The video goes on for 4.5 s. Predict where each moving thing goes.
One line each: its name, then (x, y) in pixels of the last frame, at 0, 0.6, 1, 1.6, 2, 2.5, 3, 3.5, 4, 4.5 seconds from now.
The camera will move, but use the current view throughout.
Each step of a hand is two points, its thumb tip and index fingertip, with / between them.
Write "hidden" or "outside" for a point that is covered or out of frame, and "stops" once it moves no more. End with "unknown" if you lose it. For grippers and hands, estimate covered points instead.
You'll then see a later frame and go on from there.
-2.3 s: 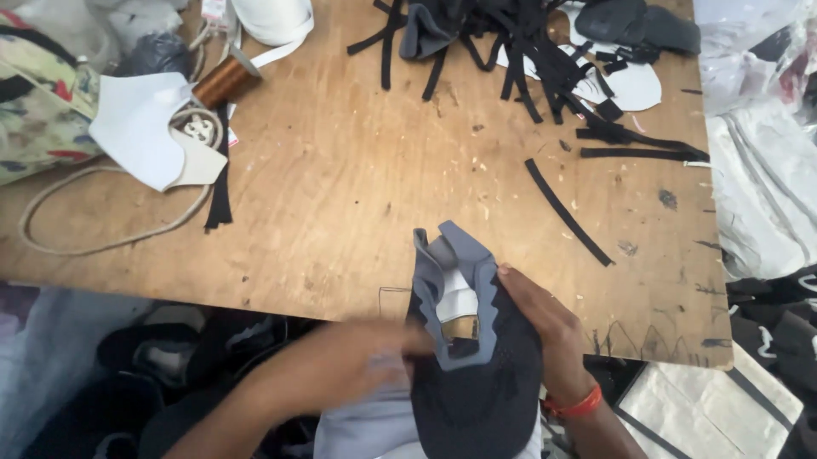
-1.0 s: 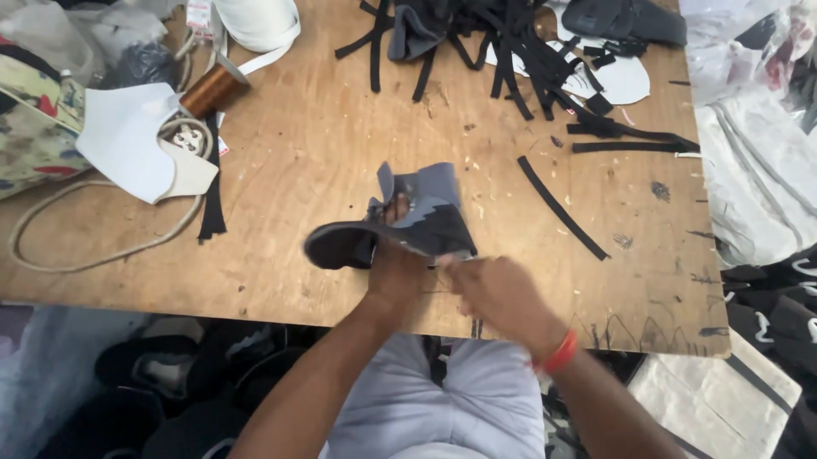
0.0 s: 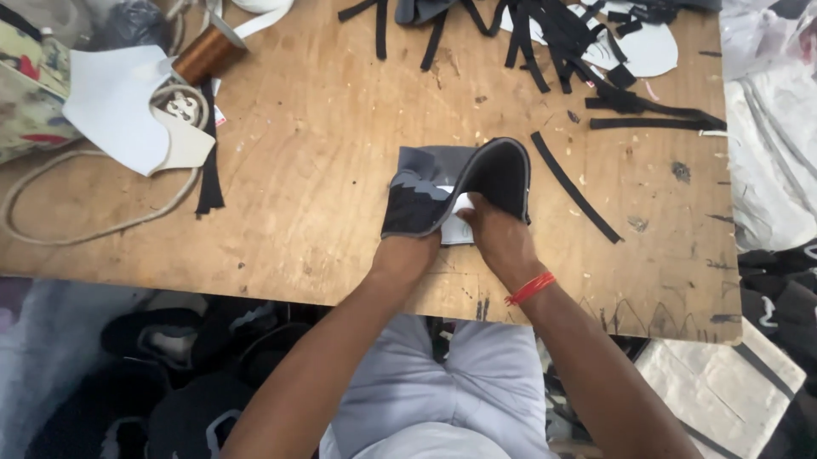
black shoe upper with grey lining: (453, 185) (441, 157) (475, 162) (463, 215) (458, 214) (490, 210) (448, 208) (445, 189) (458, 186) (457, 223)
left hand: (433, 223)/(445, 200) (476, 235)/(463, 190) (464, 227)/(456, 191) (467, 231)/(465, 195) (465, 232)/(480, 200) (453, 220)/(457, 207) (422, 260)/(438, 229) (425, 244)/(438, 207) (448, 224)/(448, 216) (447, 259)/(458, 226)
right hand: (463, 215)/(468, 198) (429, 199)/(428, 197) (460, 161)/(462, 148) (460, 237)/(452, 210) (465, 224)/(458, 194) (468, 245)/(471, 214) (457, 247)/(463, 219) (461, 243)/(442, 203) (468, 238)/(466, 212) (479, 241)/(469, 234)

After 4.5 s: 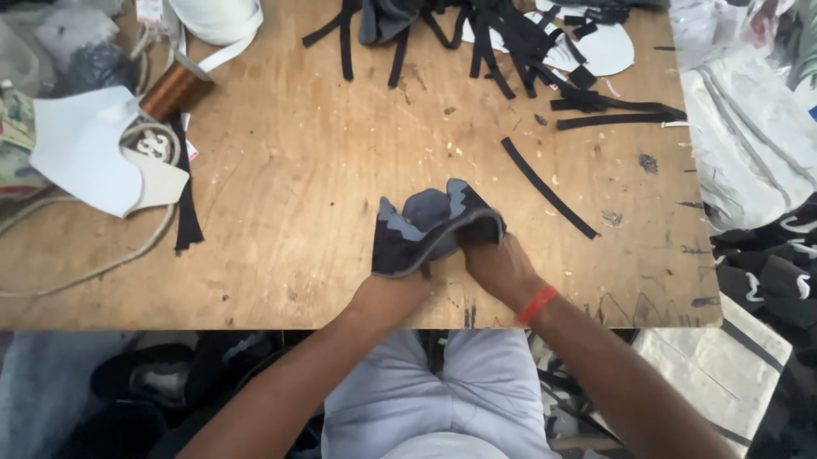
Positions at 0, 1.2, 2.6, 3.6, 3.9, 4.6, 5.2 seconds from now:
black shoe upper with grey lining: (434, 232) (364, 220) (379, 221) (384, 244) (366, 233) (406, 206) (434, 222)
left hand: (428, 268)/(435, 235) (379, 206)/(372, 200) (404, 218)/(409, 201) (394, 295)/(385, 253) (408, 305)/(395, 259) (425, 237)/(396, 189) (395, 262)/(403, 241)
right hand: (458, 247)/(448, 241) (412, 233)/(412, 231) (417, 251)/(420, 247) (414, 268)/(409, 254) (382, 279)/(367, 257) (449, 235)/(447, 232) (442, 238)/(427, 222)

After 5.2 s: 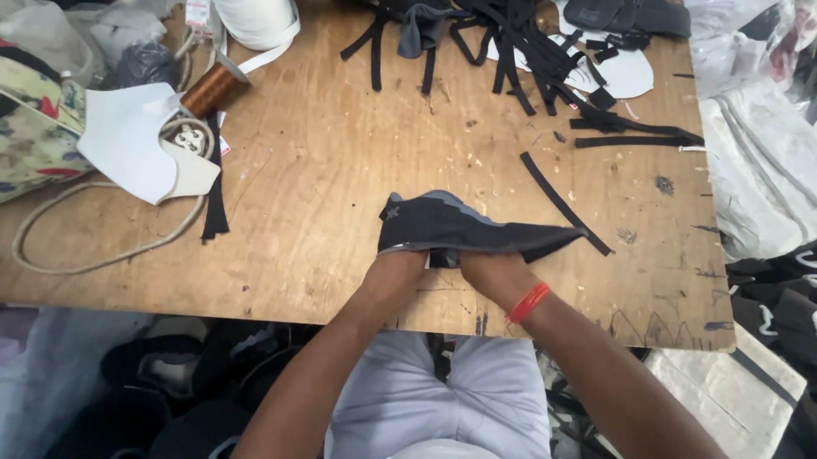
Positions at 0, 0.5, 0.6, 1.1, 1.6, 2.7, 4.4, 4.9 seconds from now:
left hand: (418, 265)/(427, 246) (430, 243)/(434, 219) (431, 240)/(429, 230) (432, 256)/(430, 242) (439, 257)/(435, 245) (457, 296)/(438, 244) (344, 116)/(350, 69) outside
right hand: (466, 244)/(453, 228) (469, 241)/(448, 208) (436, 249)/(437, 212) (460, 226)/(460, 208) (467, 222)/(462, 210) (477, 240)/(466, 228) (536, 290)/(521, 267) unknown

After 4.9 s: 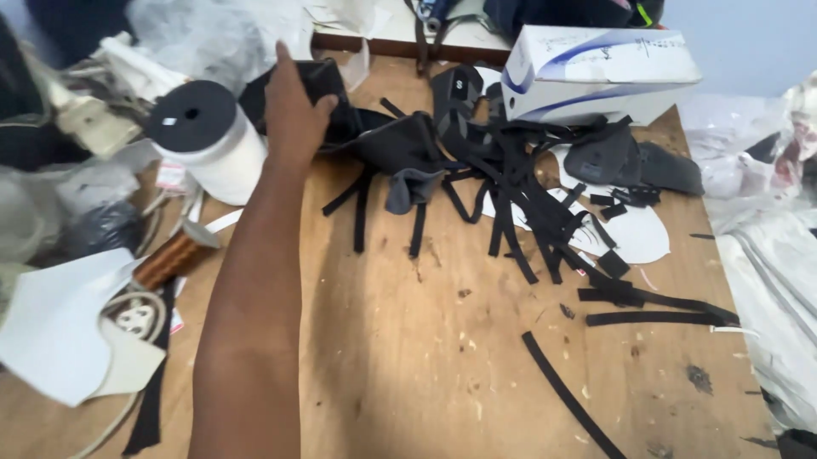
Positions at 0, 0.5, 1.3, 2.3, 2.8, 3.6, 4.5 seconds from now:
black shoe upper with grey lining: (313, 105) (386, 331) outside outside outside (424, 387) (422, 422)
left hand: (333, 106)/(285, 50) (395, 393)/(396, 367) outside outside outside (404, 426)/(408, 404) (446, 457)/(437, 411)

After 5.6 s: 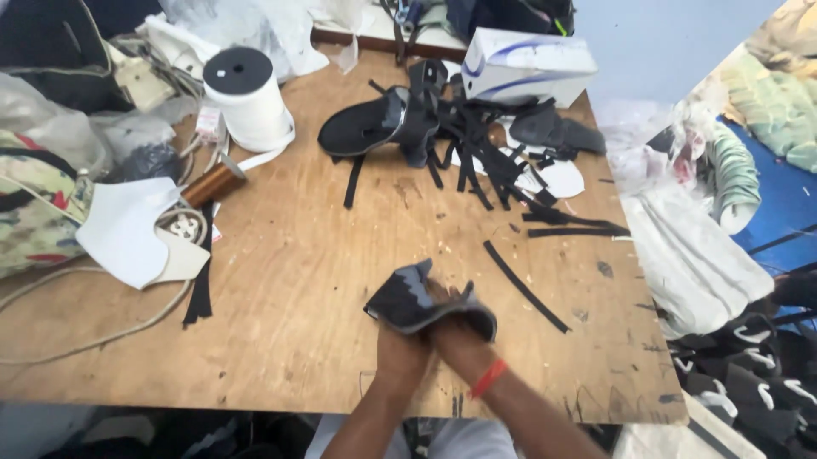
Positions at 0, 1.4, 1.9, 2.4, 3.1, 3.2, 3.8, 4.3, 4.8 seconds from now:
black shoe upper with grey lining: (424, 303) (411, 304) (418, 300) (435, 342) (435, 324) (438, 331) (378, 309) (398, 313) (392, 310)
left hand: (434, 315)/(433, 289) (400, 359)/(410, 332) (409, 320)/(412, 301) (438, 354)/(444, 324) (413, 362)/(418, 343) (412, 353)/(414, 339) (390, 323)/(393, 311) (408, 323)/(412, 298) (411, 313)/(413, 294)
right hand: (427, 317)/(417, 293) (437, 336)/(422, 312) (443, 339)/(425, 307) (446, 356)/(424, 326) (439, 335)/(427, 318) (424, 341)/(415, 321) (416, 330)/(414, 322) (430, 335)/(421, 322) (431, 335)/(426, 322)

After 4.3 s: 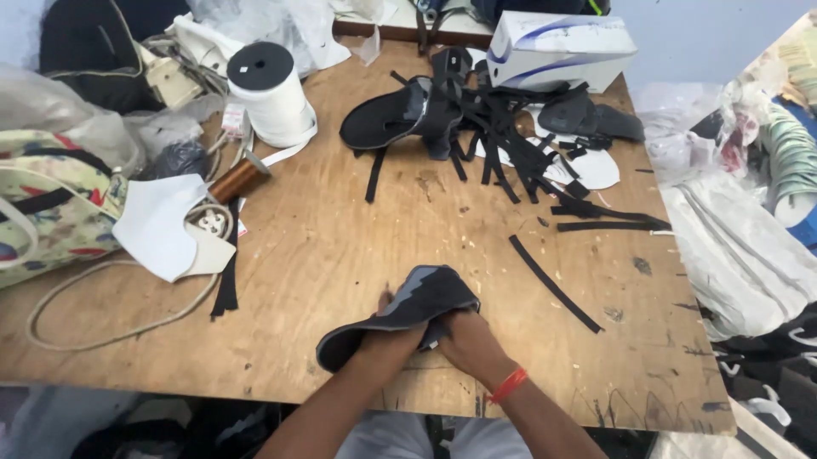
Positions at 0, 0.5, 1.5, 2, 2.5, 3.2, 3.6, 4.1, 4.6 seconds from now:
black shoe upper with grey lining: (408, 309) (402, 306) (409, 318) (407, 313) (403, 318) (449, 321) (461, 314) stops
left hand: (419, 318)/(423, 294) (422, 309)/(424, 290) (422, 317)/(420, 299) (404, 329)/(407, 304) (424, 376)/(426, 345) (435, 352)/(429, 313) (425, 337)/(424, 322) (428, 331)/(424, 321) (425, 346)/(429, 330)
right hand: (441, 331)/(432, 318) (443, 332)/(438, 319) (423, 362)/(434, 338) (418, 380)/(417, 336) (417, 359)/(406, 337) (419, 415)/(407, 402) (452, 339)/(444, 311) (438, 337)/(441, 301) (459, 310)/(452, 289)

